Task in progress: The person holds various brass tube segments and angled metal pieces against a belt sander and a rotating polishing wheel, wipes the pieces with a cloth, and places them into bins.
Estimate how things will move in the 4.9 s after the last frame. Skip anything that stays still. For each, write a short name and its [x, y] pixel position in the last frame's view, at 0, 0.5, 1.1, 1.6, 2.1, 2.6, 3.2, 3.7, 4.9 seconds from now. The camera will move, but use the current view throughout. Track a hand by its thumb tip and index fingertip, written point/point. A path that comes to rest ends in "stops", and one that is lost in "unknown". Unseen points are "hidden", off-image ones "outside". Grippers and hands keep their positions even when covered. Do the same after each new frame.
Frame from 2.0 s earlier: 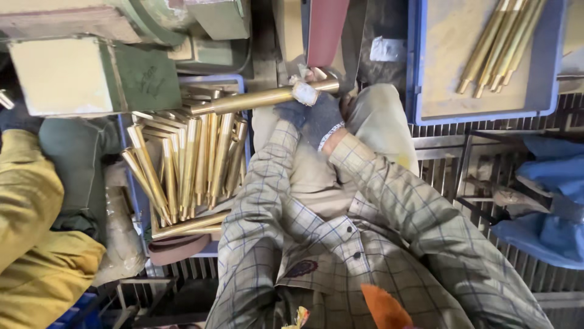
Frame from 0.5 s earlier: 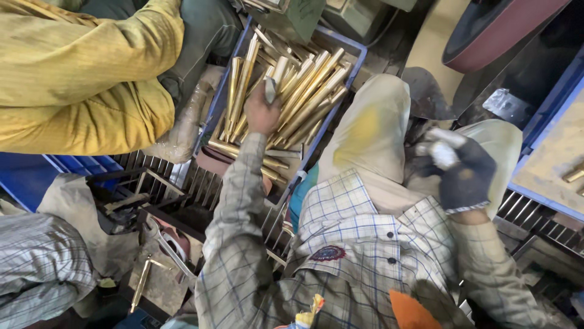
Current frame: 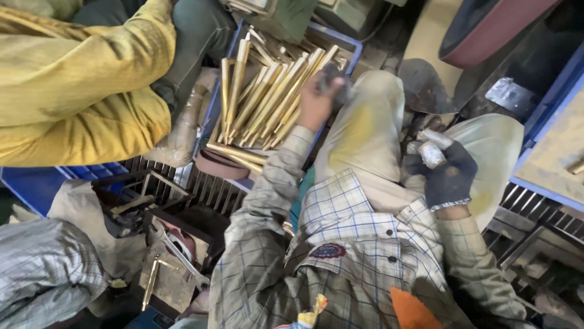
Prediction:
L-shaped brass tube: hidden hidden outside outside [576, 134] [470, 176] [480, 185] [501, 173] [484, 142]
small grey cloth: [332, 80] [375, 67] [388, 57] [376, 61] [407, 85] [403, 97] [399, 124] [391, 119] [426, 83]
left hand: [338, 81]/[331, 74] [378, 65]/[378, 56] [390, 49]/[391, 42] [380, 52]/[382, 48] [398, 80]/[404, 72] [407, 122]/[400, 111] [402, 140]/[404, 126] [390, 136]/[398, 122] [433, 91]/[434, 93]
right hand: [430, 147]/[429, 135] [565, 145]/[569, 140] outside outside [572, 180]/[556, 177] [547, 240]/[504, 215] [452, 179]/[464, 160] [465, 166]/[470, 151] [427, 137]/[439, 133]

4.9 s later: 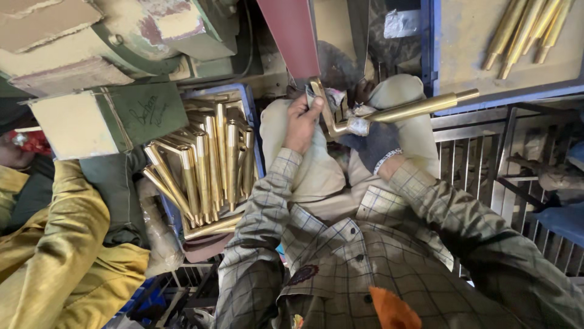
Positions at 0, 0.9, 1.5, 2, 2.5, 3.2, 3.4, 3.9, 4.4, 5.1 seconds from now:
L-shaped brass tube: [392, 113] [397, 111] [414, 117] [397, 94] [401, 93] [397, 79] [411, 66] [405, 39] [386, 22] [431, 126]
small grey cloth: [311, 95] [315, 93] [316, 126] [315, 96] [320, 95] [325, 106] [323, 99] [328, 96] [334, 99] [314, 121]
left hand: [321, 99]/[325, 97] [325, 94]/[328, 95] [330, 139]/[324, 114] [326, 97]/[327, 98] [326, 87]/[328, 95] [328, 94]/[333, 97] [332, 97]/[336, 94] [335, 92]/[338, 95] [335, 89]/[340, 96] [334, 133]/[337, 121]
right hand: [342, 140]/[353, 127] [345, 139]/[354, 124] [362, 142]/[371, 117] [356, 128]/[360, 113] [357, 134]/[366, 117] [369, 112]/[369, 100] [377, 91]/[384, 73] [377, 73]/[379, 58] [387, 66]/[376, 56] [383, 132]/[389, 107]

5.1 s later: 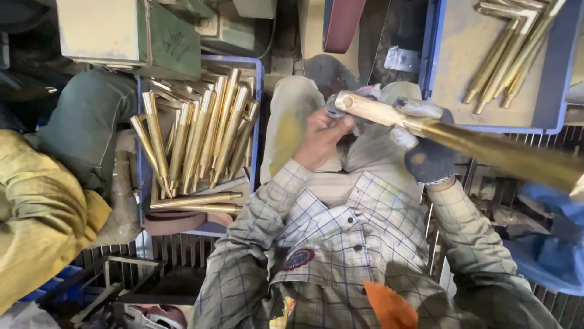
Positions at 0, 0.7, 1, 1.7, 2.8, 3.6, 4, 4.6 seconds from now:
L-shaped brass tube: [443, 133] [429, 65] [416, 50] [402, 46] [411, 41] [409, 48] [418, 51] [417, 63]
small grey cloth: [334, 106] [348, 92] [342, 84] [335, 78] [343, 72] [341, 79] [343, 77] [339, 83]
left hand: [351, 121]/[355, 111] [345, 85]/[349, 81] [343, 76]/[345, 74] [335, 72]/[337, 68] [342, 63]/[345, 62] [342, 68]/[343, 72] [345, 67]/[346, 71] [344, 74]/[346, 76]
right hand: [399, 129]/[407, 109] [385, 95]/[400, 74] [384, 81]/[396, 58] [371, 71]/[384, 52] [380, 66]/[389, 55] [382, 70]/[384, 69] [383, 73]/[387, 73] [376, 88]/[380, 87]

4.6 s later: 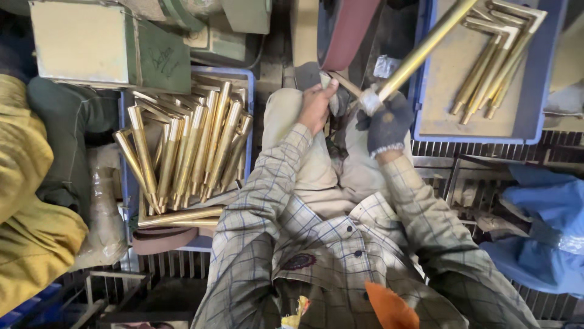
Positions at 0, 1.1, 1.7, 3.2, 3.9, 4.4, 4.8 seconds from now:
L-shaped brass tube: [406, 69] [438, 90] outside outside outside outside outside
small grey cloth: [330, 90] [292, 97] outside outside outside outside outside
left hand: [334, 82]/[336, 83] [299, 118]/[287, 81] outside outside outside outside outside
right hand: [368, 94]/[371, 93] [388, 120]/[399, 92] [406, 1]/outside outside outside outside outside

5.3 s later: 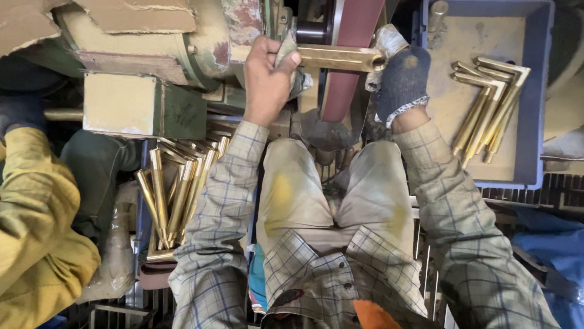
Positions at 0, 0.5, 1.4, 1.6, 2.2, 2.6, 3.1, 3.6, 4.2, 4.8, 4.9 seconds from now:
L-shaped brass tube: [369, 59] [371, 57] [414, 192] [417, 192] [351, 158] [307, 130] [288, 53] [318, 24] [312, 22] [308, 20] [304, 18]
small grey cloth: [290, 57] [298, 58] [311, 140] [327, 149] [331, 182] [300, 150] [271, 63] [298, 28] [294, 23] [292, 22] [289, 23]
left hand: [299, 55]/[290, 53] [301, 54]/[290, 53] [311, 138]/[316, 125] [321, 134]/[328, 129] [353, 196]/[347, 169] [325, 162]/[317, 135] [299, 75]/[293, 51] [325, 35]/[322, 20] [317, 30]/[313, 27] [311, 24]/[308, 28] [310, 24]/[305, 29]
right hand: [396, 38]/[385, 45] [383, 37]/[375, 44] [385, 191]/[388, 156] [384, 213]/[394, 184] [384, 196]/[386, 163] [386, 163]/[367, 154] [358, 105]/[374, 72] [391, 67]/[404, 50] [387, 56]/[393, 49] [380, 40]/[389, 45] [378, 38]/[392, 45]

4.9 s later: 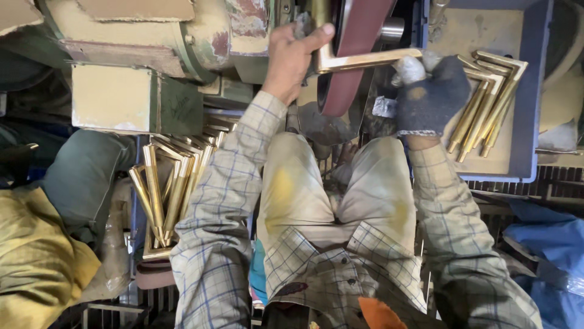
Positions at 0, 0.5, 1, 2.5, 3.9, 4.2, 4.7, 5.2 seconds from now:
L-shaped brass tube: [322, 25] [335, 34] [335, 43] [273, 130] [345, 187] [356, 184] [325, 228] [296, 191]
small grey cloth: [304, 27] [315, 19] [318, 42] [276, 162] [321, 171] [335, 168] [311, 144] [317, 148]
left hand: [327, 30]/[320, 35] [337, 22]/[327, 33] [338, 17]/[330, 29] [308, 163]/[300, 147] [343, 181]/[338, 173] [345, 175]/[340, 162] [292, 146]/[301, 141] [318, 142]/[323, 142]
right hand: [402, 55]/[415, 62] [412, 50]/[432, 61] [412, 48]/[438, 62] [379, 162]/[394, 131] [345, 198]/[345, 176] [341, 194]/[345, 175] [349, 211]/[334, 198] [335, 182]/[317, 178]

